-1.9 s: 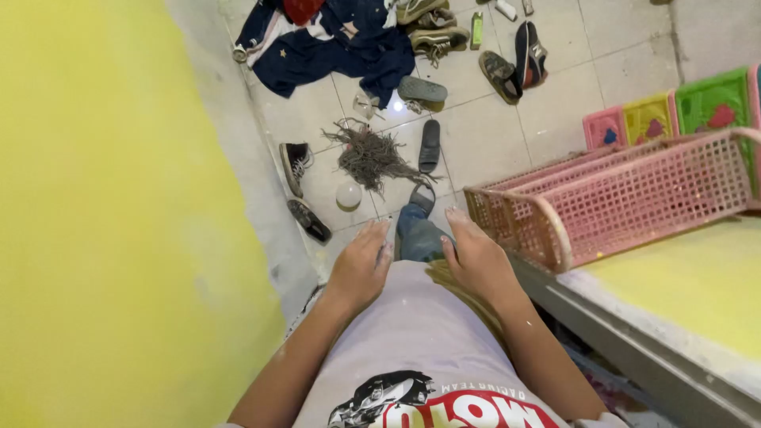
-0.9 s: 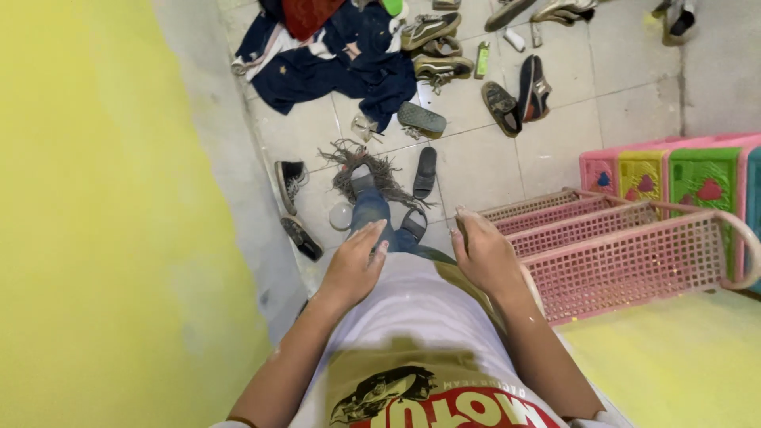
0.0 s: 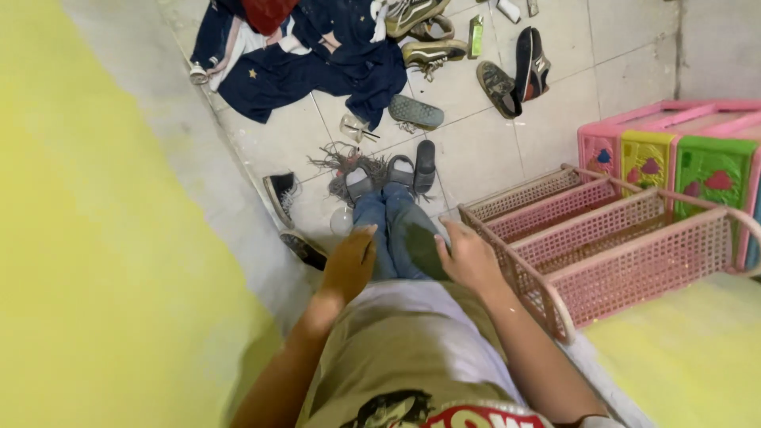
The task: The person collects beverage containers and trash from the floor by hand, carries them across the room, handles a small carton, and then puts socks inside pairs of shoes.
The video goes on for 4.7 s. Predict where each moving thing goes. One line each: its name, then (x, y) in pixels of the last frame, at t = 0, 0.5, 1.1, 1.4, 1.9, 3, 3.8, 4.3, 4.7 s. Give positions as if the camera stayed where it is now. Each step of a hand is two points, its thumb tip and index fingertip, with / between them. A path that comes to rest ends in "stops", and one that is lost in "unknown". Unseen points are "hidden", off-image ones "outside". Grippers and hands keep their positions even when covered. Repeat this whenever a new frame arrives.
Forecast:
clear plastic cup with printed lid and black straw: (353, 127) (353, 127) (353, 127) (355, 127) (363, 140) (373, 189) (358, 141) (379, 70) (354, 54)
left hand: (373, 245)/(376, 227) (371, 177)/(371, 168) (365, 155)/(363, 151) (365, 153)/(363, 144) (353, 158)/(351, 144) (380, 205)/(359, 167) (373, 160)/(341, 112) (393, 88)/(366, 37) (366, 79)/(336, 22)
right hand: (438, 236)/(443, 220) (395, 169)/(396, 163) (376, 133)/(373, 126) (372, 135)/(369, 131) (371, 140)/(372, 142) (391, 195)/(390, 201) (394, 139)/(394, 135) (410, 84)/(406, 79) (388, 58)/(386, 58)

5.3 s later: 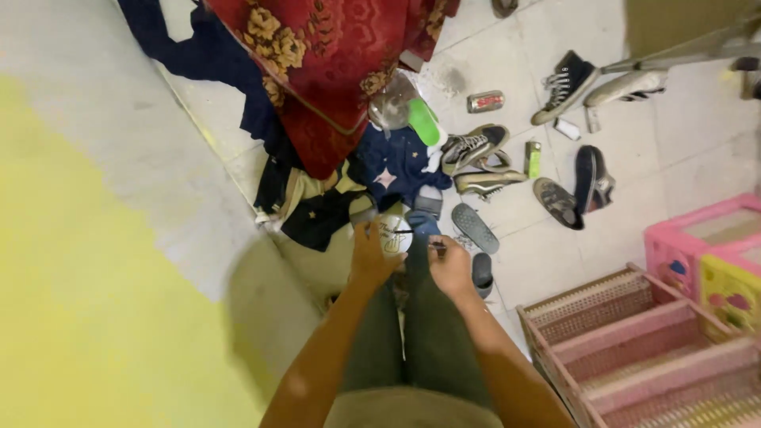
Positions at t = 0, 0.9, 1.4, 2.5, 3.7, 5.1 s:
clear plastic cup with printed lid and black straw: (394, 235) (387, 148) (379, 157) (417, 254) (478, 275) (479, 125)
crumpled clear plastic bag: (391, 103) (391, 103) (393, 116) (424, 199) (488, 227) (479, 88)
left hand: (404, 257)/(374, 219) (397, 163)/(374, 138) (396, 166)/(365, 148) (423, 275)/(416, 228) (473, 300)/(468, 243) (483, 140)/(469, 108)
right hand: (431, 245)/(431, 237) (403, 159)/(405, 142) (391, 146)/(394, 129) (420, 235)/(415, 225) (499, 296)/(502, 279) (489, 131)/(496, 119)

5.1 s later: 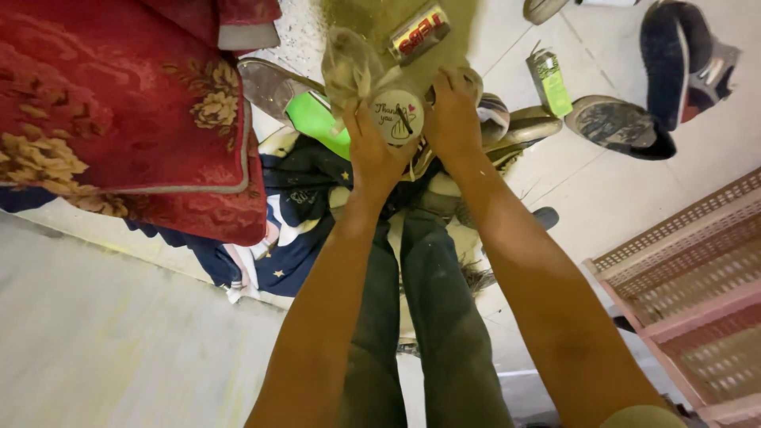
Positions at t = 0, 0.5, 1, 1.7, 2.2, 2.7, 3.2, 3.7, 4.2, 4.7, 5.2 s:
clear plastic cup with printed lid and black straw: (397, 118) (381, 113) (382, 121) outside hidden hidden hidden hidden outside outside outside
crumpled clear plastic bag: (351, 69) (344, 66) (341, 71) (254, 395) hidden hidden hidden hidden outside outside outside
silver drink can with red lettering: (419, 33) hidden hidden (511, 424) hidden hidden hidden outside outside outside outside
left hand: (418, 137)/(364, 97) (401, 129)/(354, 93) (406, 144)/(352, 105) outside unknown
right hand: (428, 105)/(433, 75) (420, 62)/(410, 27) unknown

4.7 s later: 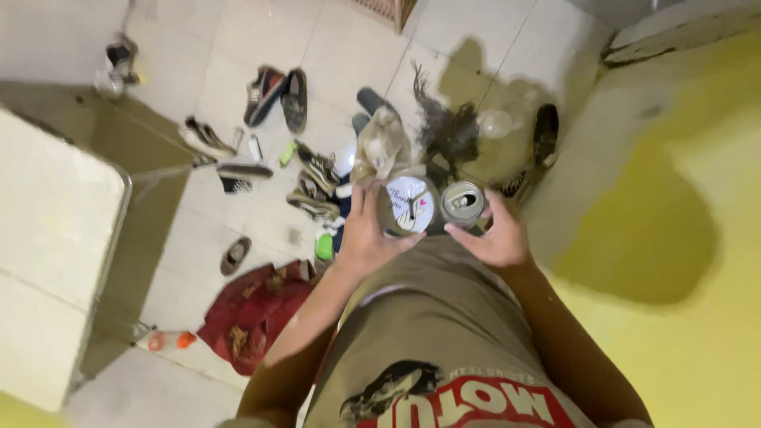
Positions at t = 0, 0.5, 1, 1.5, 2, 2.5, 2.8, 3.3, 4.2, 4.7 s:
clear plastic cup with printed lid and black straw: (408, 204) (465, 135) outside outside outside outside outside outside outside hidden
crumpled clear plastic bag: (382, 145) (463, 58) outside outside outside outside outside outside hidden hidden
silver drink can with red lettering: (463, 204) (520, 165) (581, 27) outside outside outside outside outside outside outside
left hand: (420, 236)/(382, 179) (467, 174)/(444, 100) (508, 40)/outside outside outside outside outside outside outside unknown
right hand: (451, 228)/(472, 192) (503, 187)/(529, 149) (546, 52)/(594, 20) outside outside outside outside outside outside outside

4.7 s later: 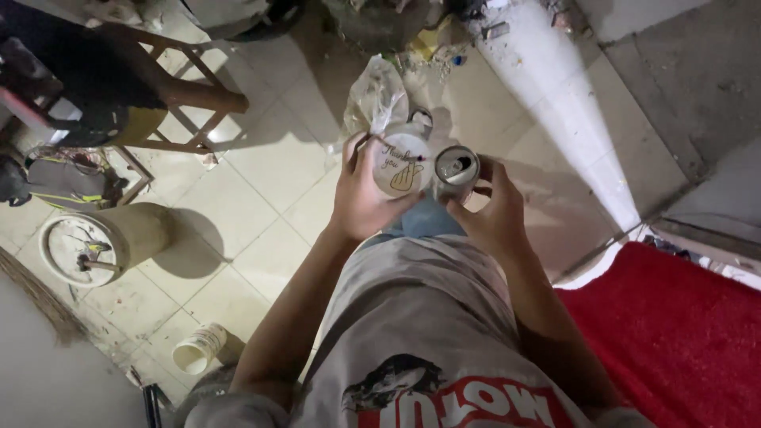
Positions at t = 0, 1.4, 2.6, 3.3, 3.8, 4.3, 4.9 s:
clear plastic cup with printed lid and black straw: (401, 164) outside outside outside outside hidden hidden
crumpled clear plastic bag: (377, 99) outside outside outside outside hidden hidden
silver drink can with red lettering: (455, 172) outside outside outside outside hidden hidden
left hand: (419, 194)/(380, 130) outside outside (463, 86)/(505, 57) (498, 144)/(543, 140) (506, 218)/(538, 236) (466, 386)/(487, 407)
right hand: (448, 196)/(474, 157) outside outside (474, 112)/(528, 104) (496, 172)/(535, 195) (489, 239)/(512, 276) (450, 395)/(458, 423)

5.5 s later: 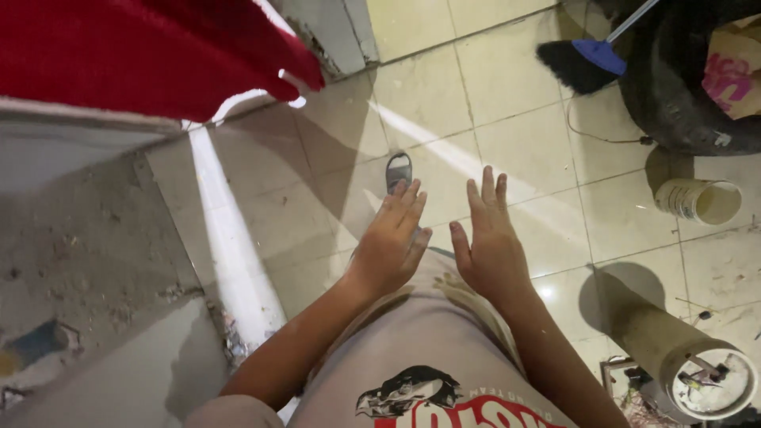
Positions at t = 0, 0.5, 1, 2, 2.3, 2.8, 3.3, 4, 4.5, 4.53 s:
left hand: (427, 232)/(422, 194) (448, 94)/(452, 46) outside outside outside outside outside outside outside outside
right hand: (453, 226)/(472, 183) (474, 92)/(503, 42) outside outside outside outside outside outside outside outside

